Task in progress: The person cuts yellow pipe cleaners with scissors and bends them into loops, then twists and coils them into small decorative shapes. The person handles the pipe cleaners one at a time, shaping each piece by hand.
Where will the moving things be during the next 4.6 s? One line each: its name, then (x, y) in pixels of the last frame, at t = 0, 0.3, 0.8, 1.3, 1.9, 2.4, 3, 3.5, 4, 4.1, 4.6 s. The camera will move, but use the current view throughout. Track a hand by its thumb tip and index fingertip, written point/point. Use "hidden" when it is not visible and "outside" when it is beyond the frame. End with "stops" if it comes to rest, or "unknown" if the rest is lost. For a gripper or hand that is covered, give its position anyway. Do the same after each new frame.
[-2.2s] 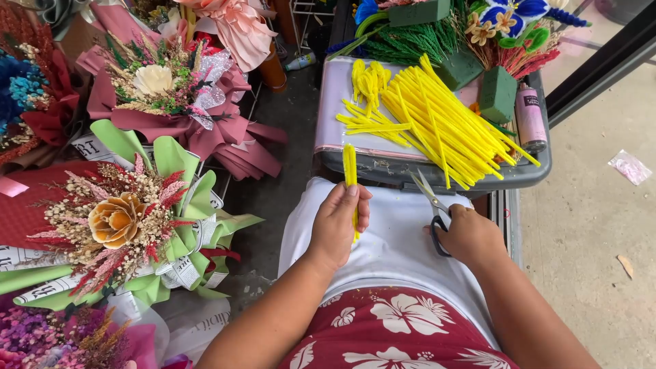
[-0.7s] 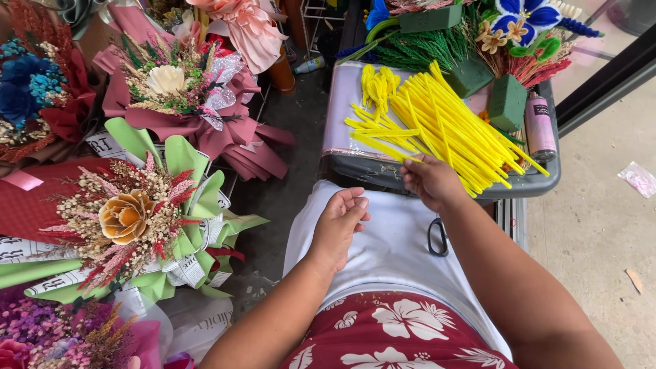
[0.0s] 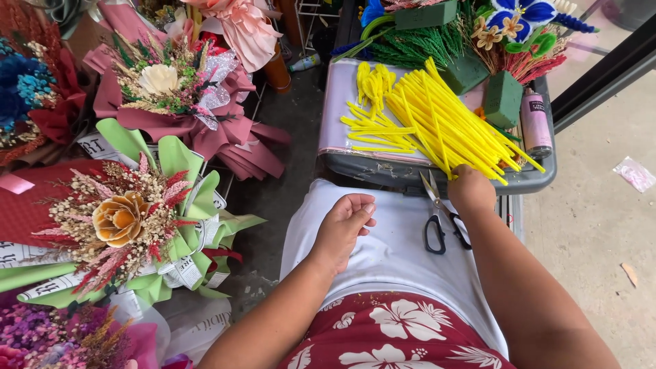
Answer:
long yellow pipe cleaner: hidden hidden (455, 140) (414, 175) (399, 188) (380, 189) (383, 191) (387, 188) (403, 183) (404, 184) (400, 188)
left hand: (371, 208)/(370, 200) (374, 209)/(374, 204) (395, 227)/(398, 212) (362, 198)/(359, 199) (388, 185)/(410, 168) (370, 170)/(388, 149) (372, 170)/(393, 157) (396, 213)/(402, 209) (397, 211)/(397, 213) (403, 213)/(402, 215) (410, 231)/(408, 227)
right hand: (450, 185)/(456, 173) (451, 182)/(459, 172) (478, 160)/(478, 154) (480, 172)/(475, 167) (398, 225)/(399, 220) (390, 236)/(384, 235) (385, 255)/(383, 250) (406, 250)/(414, 243) (406, 245)/(407, 237) (407, 245)/(409, 237) (403, 253)/(410, 241)

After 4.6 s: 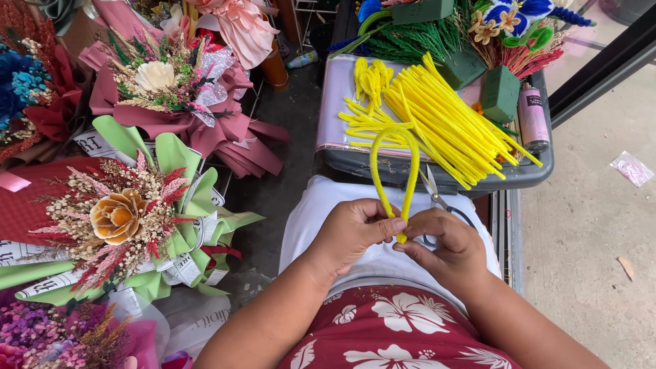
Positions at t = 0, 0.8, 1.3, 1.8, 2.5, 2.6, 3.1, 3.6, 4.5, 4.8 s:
long yellow pipe cleaner: (396, 180) (387, 178) (441, 220) (445, 224) (451, 233) (452, 234) (451, 244) (448, 249) (426, 249) (399, 208)
left hand: (406, 223)/(405, 220) (414, 219)/(410, 224) (430, 275)/(423, 270) (423, 277)/(419, 271) (421, 288)/(417, 281) (421, 288)/(417, 281) (423, 297)/(412, 297) (419, 302)/(409, 300) (428, 257)/(440, 262) (394, 216)/(409, 223)
right hand: (399, 245)/(406, 233) (406, 232)/(412, 223) (433, 266)/(410, 241) (437, 249)/(423, 234) (451, 245)/(442, 238) (453, 245)/(444, 237) (465, 243)/(456, 236) (474, 229)/(462, 228) (457, 229)/(440, 220) (440, 206)/(449, 177)

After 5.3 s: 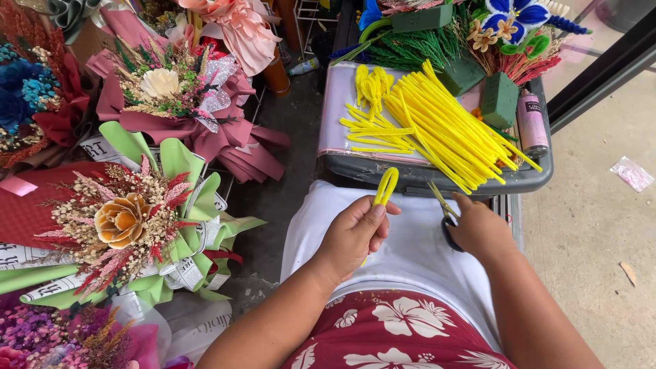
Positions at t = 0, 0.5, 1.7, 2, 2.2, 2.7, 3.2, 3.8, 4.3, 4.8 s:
black-handled scissors: (448, 212) (450, 237) (404, 225) (408, 214) (411, 222) (462, 194) (485, 130) (473, 135) stops
long yellow pipe cleaner: (380, 202) (370, 193) (370, 191) (380, 199) (379, 200) (336, 208) (347, 210) (367, 218) (363, 213) (373, 214)
left hand: (380, 207)/(395, 211) (371, 198)/(378, 215) (366, 201)/(379, 200) (378, 214)/(386, 208) (374, 214)/(382, 209) (337, 194)/(351, 195) (347, 198)/(359, 198) (365, 208)/(372, 208) stops
right hand: (451, 227)/(457, 196) (458, 250)/(457, 225) (433, 250)/(383, 236) (445, 238)/(385, 231) (430, 239)/(394, 240) (453, 199)/(445, 201) (478, 145)/(495, 131) (421, 185)/(419, 174) (390, 227)/(385, 217) (401, 220)/(399, 216)

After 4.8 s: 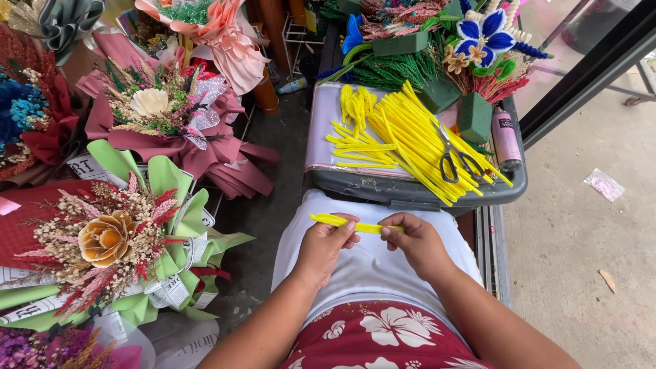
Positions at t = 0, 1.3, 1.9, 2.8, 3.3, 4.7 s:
long yellow pipe cleaner: (357, 225) (370, 163) hidden hidden hidden hidden
short yellow pipe cleaner: hidden hidden (381, 148) (379, 187) (392, 197) (373, 215)
left hand: (351, 223)/(356, 217) (352, 237)/(354, 229) (351, 241)/(353, 232) (356, 197)/(354, 195) (366, 211)/(368, 210) (363, 203)/(380, 197)
right hand: (384, 231)/(382, 226) (383, 180)/(379, 171) (400, 168)/(400, 160) (396, 193)/(390, 179) (422, 190)/(420, 172) (363, 242)/(369, 247)

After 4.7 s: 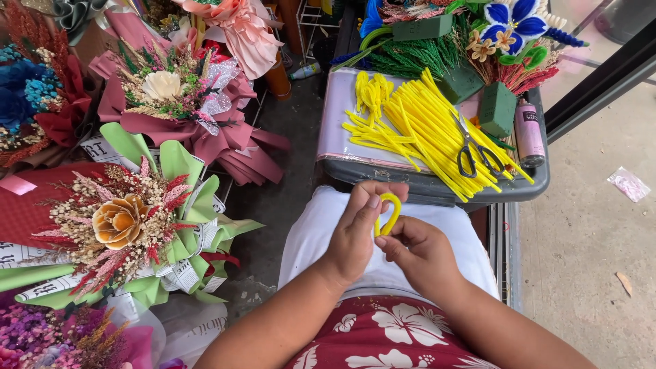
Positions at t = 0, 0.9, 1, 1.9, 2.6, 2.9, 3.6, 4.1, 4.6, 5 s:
short yellow pipe cleaner: (387, 212) (377, 204) (380, 202) (391, 205) (388, 221) (385, 222) (378, 223) (376, 224) (371, 217) (319, 199)
left hand: (378, 200)/(396, 194) (397, 217)/(392, 206) (396, 219)/(391, 206) (404, 229)/(403, 224) (391, 246)/(402, 244) (386, 238)/(402, 236) (366, 218)/(381, 220) (365, 214)/(374, 218) (352, 205)/(390, 203) (319, 176)/(341, 179)
right hand: (375, 239)/(382, 244) (396, 226)/(396, 234) (398, 226)/(396, 235) (399, 239)/(406, 233) (402, 246)/(402, 246) (398, 250)/(395, 249) (393, 252)/(392, 253) (392, 251)/(391, 251) (386, 243)/(386, 246) (392, 191)/(397, 173)

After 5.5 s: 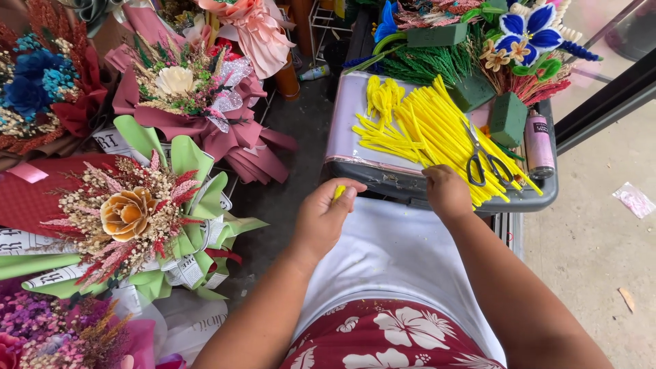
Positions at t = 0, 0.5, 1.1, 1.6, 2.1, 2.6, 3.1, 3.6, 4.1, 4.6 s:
short yellow pipe cleaner: (338, 194) (372, 204) (372, 197) (381, 202) (373, 201) (382, 224) (379, 224) (374, 222) stops
short yellow pipe cleaner: (418, 156) (407, 215) (408, 228) (424, 235) (421, 229) (437, 239) (433, 239) (417, 248) (412, 247) (415, 255)
left hand: (351, 190)/(362, 186) (371, 203)/(374, 194) (394, 196)/(392, 193) (404, 201)/(400, 199) (397, 198)/(393, 196) (415, 240)/(424, 224) (404, 221)/(413, 218) (390, 210)/(400, 211) (384, 203)/(395, 205) (387, 205)/(397, 209)
right hand: (429, 177)/(424, 173) (434, 206)/(431, 195) (409, 229)/(408, 227) (393, 237)/(395, 237) (403, 229)/(396, 231) (407, 235)/(400, 243) (403, 240)/(399, 248) (398, 246)/(393, 255) stops

